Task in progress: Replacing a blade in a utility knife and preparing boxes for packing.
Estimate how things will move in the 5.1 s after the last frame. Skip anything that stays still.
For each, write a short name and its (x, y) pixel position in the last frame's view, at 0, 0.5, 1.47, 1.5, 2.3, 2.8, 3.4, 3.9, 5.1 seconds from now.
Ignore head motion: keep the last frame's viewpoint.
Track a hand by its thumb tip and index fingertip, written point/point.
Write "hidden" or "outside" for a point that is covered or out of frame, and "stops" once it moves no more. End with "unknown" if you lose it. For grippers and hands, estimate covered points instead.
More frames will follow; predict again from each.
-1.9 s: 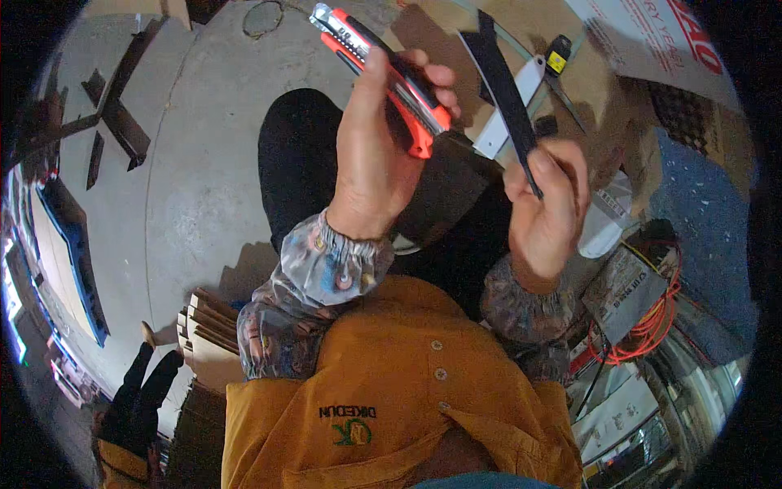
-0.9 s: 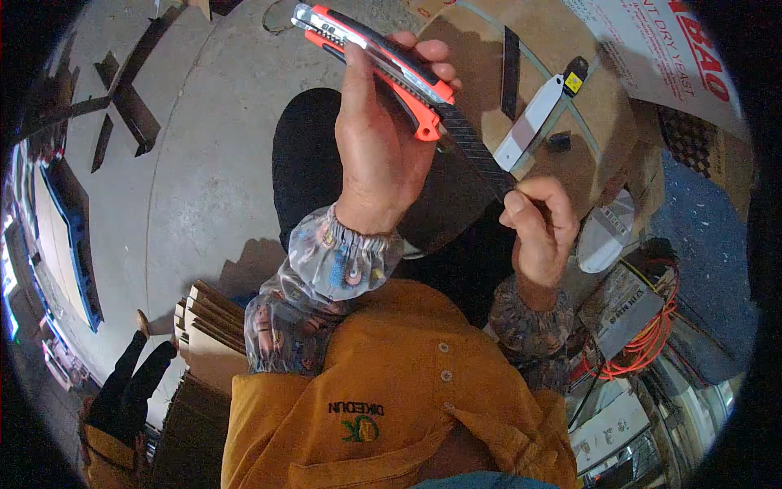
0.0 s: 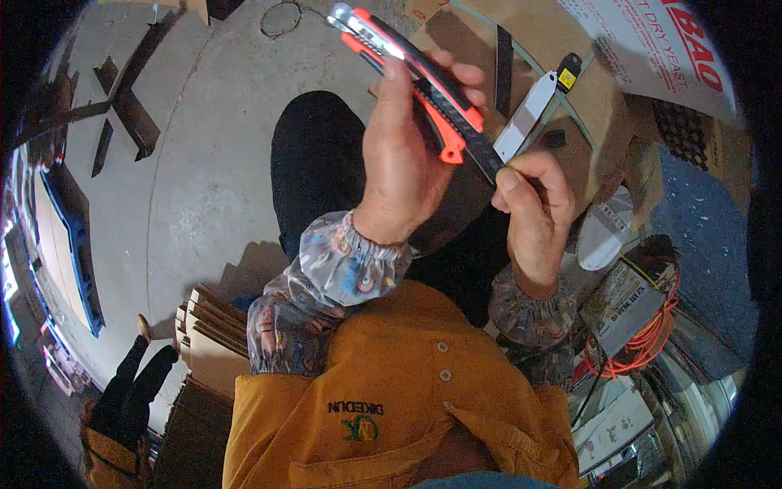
orange and black utility knife: (411, 78) (433, 92) (438, 106) (437, 106) (440, 103) (443, 114) (392, 101) (413, 103) (427, 109)
black snap-off blade: (467, 134) (455, 99) (457, 106) (456, 106) (448, 105) (429, 96) (386, 91) (398, 91) (416, 91)
small black knife end cap: (553, 139) (553, 139) (553, 139) (553, 139) (553, 139) (553, 139) (548, 136) (551, 158) (516, 165)
left hand: (376, 63)/(442, 59) (414, 83)/(469, 84) (437, 103)/(474, 102) (436, 103)/(474, 102) (421, 88)/(476, 93) (448, 115)/(486, 112) (415, 105)/(425, 84) (448, 112)/(440, 88) (499, 161)/(466, 111)
right hand: (501, 174)/(505, 176) (486, 156)/(520, 134) (522, 145)/(529, 134) (519, 141)/(527, 131) (510, 172)/(510, 144) (506, 168)/(506, 155) (552, 153)/(560, 130) (563, 161)/(552, 142) (515, 177)/(527, 145)

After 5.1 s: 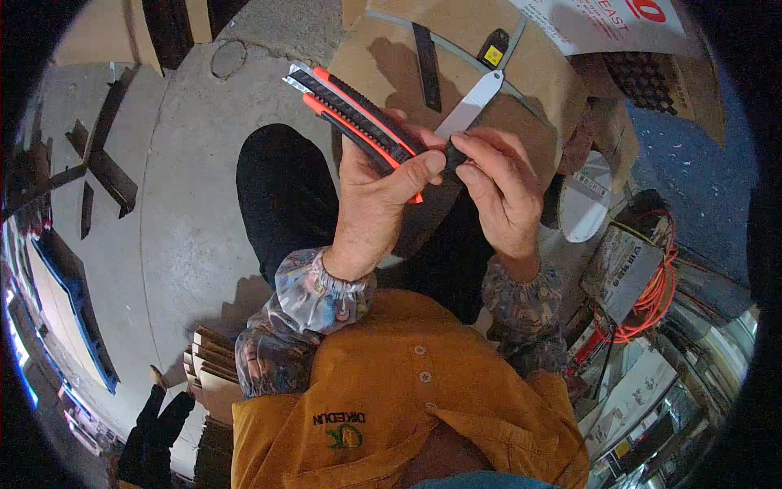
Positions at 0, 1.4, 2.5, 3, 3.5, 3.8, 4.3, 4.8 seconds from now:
orange and black utility knife: (360, 125) (363, 128) (367, 107) (357, 85) (130, 209) (106, 282) (100, 326) (103, 374)
black snap-off blade: (346, 110) (343, 116) (360, 98) hidden hidden hidden hidden hidden
small black knife end cap: (455, 158) (456, 135) (440, 157) hidden hidden hidden hidden hidden
left hand: (439, 158)/(400, 117) (397, 133)/(403, 110) (384, 102)/(401, 91) (417, 122)/(376, 74) (162, 196)/(140, 188) (120, 271)/(112, 267) (102, 321)/(106, 311) (100, 375)/(101, 370)
right hand: (463, 169)/(465, 135) (465, 141)/(462, 130) (445, 154)/(440, 144) (441, 147)/(432, 140) (462, 136)/(449, 132) (473, 123)/(459, 120) (507, 112)/(491, 103) (522, 120)/(510, 117)

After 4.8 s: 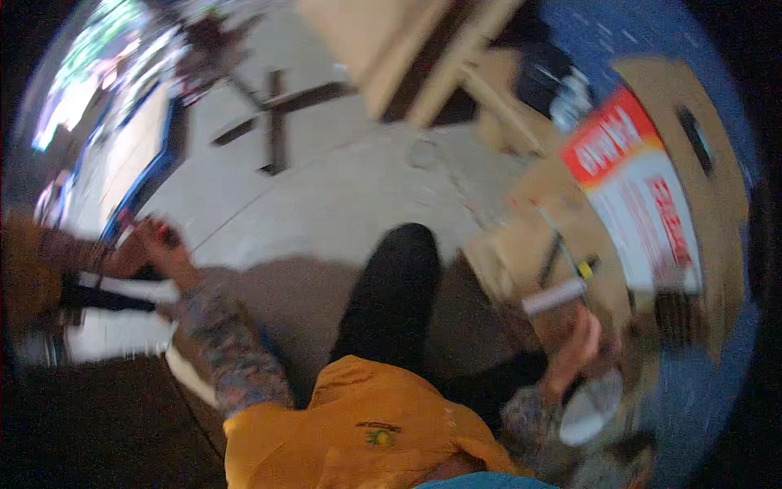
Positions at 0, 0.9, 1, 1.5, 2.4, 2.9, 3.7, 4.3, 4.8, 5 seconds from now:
dark grey snap-off blade: (551, 259) (551, 259) (551, 259) (551, 259) (551, 259) (551, 259) (551, 259) (526, 233) (614, 320) (648, 343)
white and yellow blade case: (553, 296) (553, 296) (553, 296) (546, 283) (539, 289) (545, 294) (557, 293) (583, 344) (618, 368) (649, 382)
black case lid with yellow label: (588, 267) (588, 267) (592, 262) (611, 271) (588, 282) (584, 290) (594, 276) (611, 310) (627, 341) (670, 354)
left hand: (143, 226)/(149, 225) (464, 249)/(461, 240) (532, 312)/(540, 286) (521, 296)/(523, 289) (510, 283)/(513, 289) (525, 290)/(527, 294) (543, 285)/(537, 287) (520, 247)/(514, 235) (611, 327)/(602, 326) (631, 210)/(616, 213)
right hand: (585, 314)/(579, 310) (579, 287)/(588, 283) (586, 264)/(599, 263) (607, 269)/(609, 257) (586, 276)/(585, 269) (574, 283)/(574, 288) (572, 279)/(567, 278) (593, 319)/(581, 322) (601, 350)/(589, 348) (638, 361)/(628, 364)

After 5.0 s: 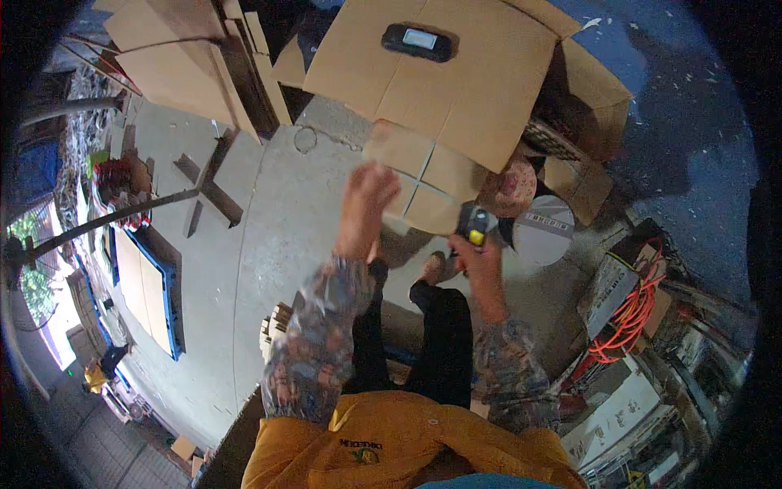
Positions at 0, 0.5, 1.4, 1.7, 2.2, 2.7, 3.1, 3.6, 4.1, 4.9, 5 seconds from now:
dark grey snap-off blade: (464, 220) (524, 230) (452, 42) hidden hidden hidden hidden hidden hidden hidden hidden
white and yellow blade case: (467, 251) (509, 264) (444, 60) (425, 100) (428, 108) hidden hidden hidden hidden hidden hidden
black case lid with yellow label: (478, 226) (536, 242) (428, 58) (416, 72) (429, 86) hidden hidden hidden hidden hidden hidden
large flat cardboard sheet: (428, 71) (432, 86) (239, 174) (232, 185) (240, 178) (238, 167) (293, 154) (333, 115) (431, 85) (452, 37) (452, 37)
black device with pale label: (418, 43) (418, 43) (199, 191) (194, 201) (198, 192) (197, 181) (238, 162) (279, 115) (445, 62) (460, 30) (460, 30)
left hand: (374, 173)/(381, 166) (396, 118)/(391, 112) (205, 269)/(204, 260) (199, 282)/(200, 272) (201, 271)/(206, 261) (197, 263)/(202, 255) (231, 239)/(226, 229) (247, 191)/(248, 177) (401, 132)/(397, 126) (354, 306)/(357, 304) (348, 310)/(350, 309)
right hand: (456, 237)/(456, 238) (507, 243)/(505, 244) (448, 63)/(450, 49) (408, 83)/(414, 86) (426, 86)/(424, 91) (420, 91)/(420, 89) (468, 96)/(473, 93) (487, 119)/(490, 108) (564, 219)/(563, 217) (452, 249)/(454, 252) (435, 242)/(438, 243)

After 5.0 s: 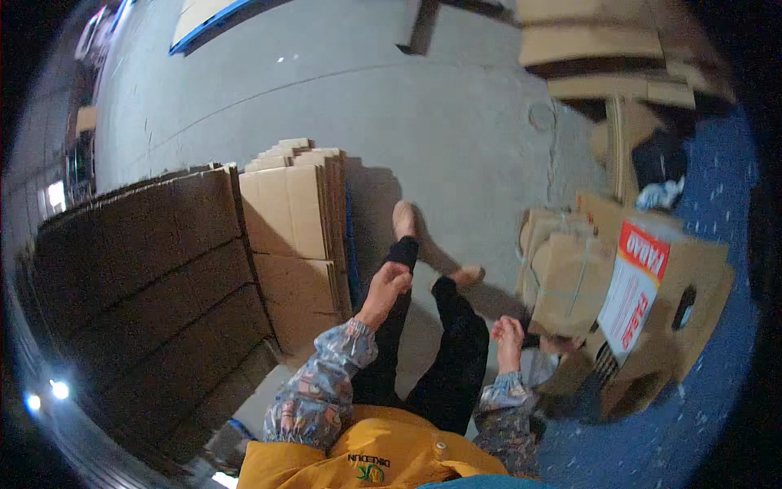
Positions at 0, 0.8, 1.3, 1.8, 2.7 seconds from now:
left hand: (407, 273)/(407, 272) (264, 245)/(267, 245) (235, 141)/(239, 142) (206, 82)/(209, 83) (161, 17)/(166, 20)
right hand: (507, 317)/(503, 317) (437, 182)/(436, 186) (461, 89)/(462, 97) outside outside

